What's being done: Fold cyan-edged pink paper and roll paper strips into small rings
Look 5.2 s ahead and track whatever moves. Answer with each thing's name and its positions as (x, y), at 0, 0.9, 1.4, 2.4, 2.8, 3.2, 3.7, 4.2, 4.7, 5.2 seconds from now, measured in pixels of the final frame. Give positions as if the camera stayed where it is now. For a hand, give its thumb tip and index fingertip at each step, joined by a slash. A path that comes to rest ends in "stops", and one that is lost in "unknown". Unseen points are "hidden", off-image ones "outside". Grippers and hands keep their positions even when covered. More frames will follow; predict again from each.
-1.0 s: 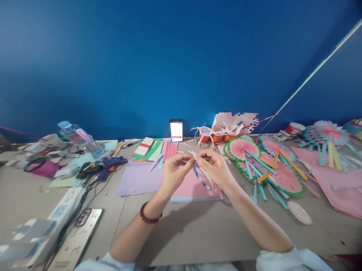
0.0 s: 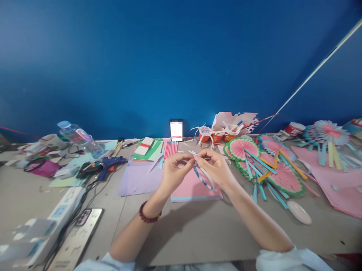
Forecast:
cyan paper strip: (194, 155) (193, 154) (191, 154) (191, 156) (186, 171) (187, 170) (191, 158) stops
left hand: (195, 160)/(196, 160) (194, 156)/(194, 161) (190, 153)/(189, 160) (193, 156)/(192, 158) (195, 158)/(193, 157) (194, 158)/(192, 160) (194, 157)/(193, 158) (190, 154)/(189, 157) stops
right hand: (194, 157)/(199, 162) (193, 159)/(196, 164) (192, 160)/(193, 162) (193, 159)/(194, 162) (194, 160)/(194, 163) (194, 159)/(194, 164) (193, 159)/(194, 162) (190, 162)/(191, 160) (191, 161)/(191, 157) (191, 160)/(192, 161)

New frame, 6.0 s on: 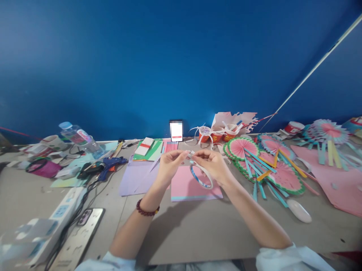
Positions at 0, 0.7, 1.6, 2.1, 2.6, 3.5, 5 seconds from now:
white double-sided tape roll: (201, 175) (200, 179) (200, 177) (198, 173) (197, 172) (195, 166) (193, 159)
right hand: (192, 157)/(192, 159) (190, 161)/(191, 158) (191, 158)/(192, 161) (190, 160)/(193, 154) (190, 160)/(192, 157) (192, 159)/(194, 152) (192, 155)/(196, 148)

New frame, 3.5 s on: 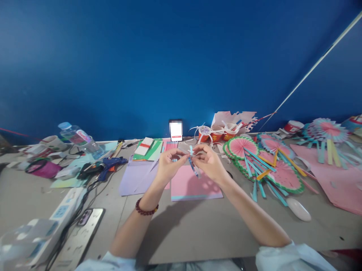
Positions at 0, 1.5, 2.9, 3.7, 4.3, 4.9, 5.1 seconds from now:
white double-sided tape roll: (194, 166) (192, 159) (192, 153) (200, 150) (200, 148) (197, 154) (196, 154)
cyan paper strip: (191, 153) (190, 153) (190, 155) (185, 158) (184, 154) (191, 152) (195, 153)
left hand: (189, 156)/(188, 157) (187, 154)/(188, 153) (192, 160)/(195, 159) (195, 158)/(197, 160) (193, 156)/(191, 157) (194, 155)/(194, 155) (194, 155)/(193, 152)
right hand: (191, 159)/(194, 152) (191, 154)/(195, 148) (195, 157)/(199, 153) (195, 151)/(193, 151) (199, 148)/(195, 147) (197, 156)/(196, 156) (201, 155)/(200, 156)

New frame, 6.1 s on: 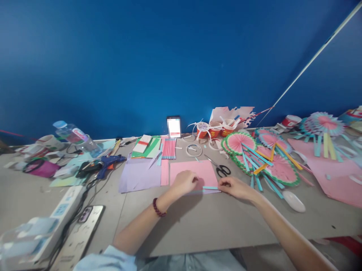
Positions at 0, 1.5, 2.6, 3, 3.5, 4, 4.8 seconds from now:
cyan paper strip: (210, 187) (213, 190) (214, 190) (208, 190) (207, 189) (203, 187) (189, 171)
right hand: (217, 188)/(221, 191) (219, 189)/(224, 191) (220, 189)/(220, 191) (213, 190)/(213, 190) (211, 189)/(209, 190) (209, 187)/(207, 189) (197, 152)/(198, 151)

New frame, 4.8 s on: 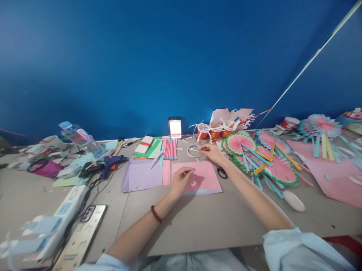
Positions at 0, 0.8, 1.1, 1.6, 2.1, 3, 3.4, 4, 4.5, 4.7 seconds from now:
right hand: (199, 152)/(199, 152) (194, 165)/(193, 168) (196, 173)/(197, 174) (197, 173)/(198, 174) (197, 173)/(196, 174) (197, 177)/(190, 171) (197, 177)/(190, 172) (198, 175)/(194, 175) stops

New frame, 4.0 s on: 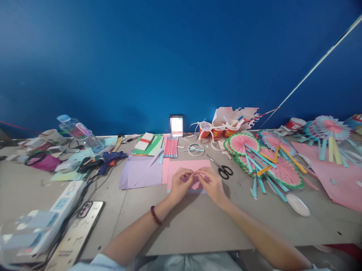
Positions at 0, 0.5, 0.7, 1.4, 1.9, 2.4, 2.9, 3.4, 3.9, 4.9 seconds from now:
cyan paper strip: (193, 172) (194, 173) (193, 173) (194, 174) (195, 174) (195, 167) (196, 169) (198, 171) (206, 188) (202, 174)
white tape backing strip: hidden hidden hidden hidden (197, 170) (217, 153) (216, 146) hidden hidden hidden
left hand: (193, 174)/(195, 176) (193, 174)/(194, 176) (193, 174)/(194, 176) (194, 175)/(195, 178) (193, 175)/(194, 178) (189, 172)/(191, 175) (190, 172)/(192, 175) (192, 174)/(193, 177) (201, 190)/(204, 190) (199, 180)/(199, 183)
right hand: (198, 174)/(195, 175) (198, 175)/(194, 175) (199, 175)/(195, 175) (198, 176)/(194, 177) (201, 172)/(200, 173) (223, 151)/(224, 154) (216, 144)/(217, 144) (203, 158)/(200, 161) (208, 181)/(212, 181) (208, 184)/(202, 176)

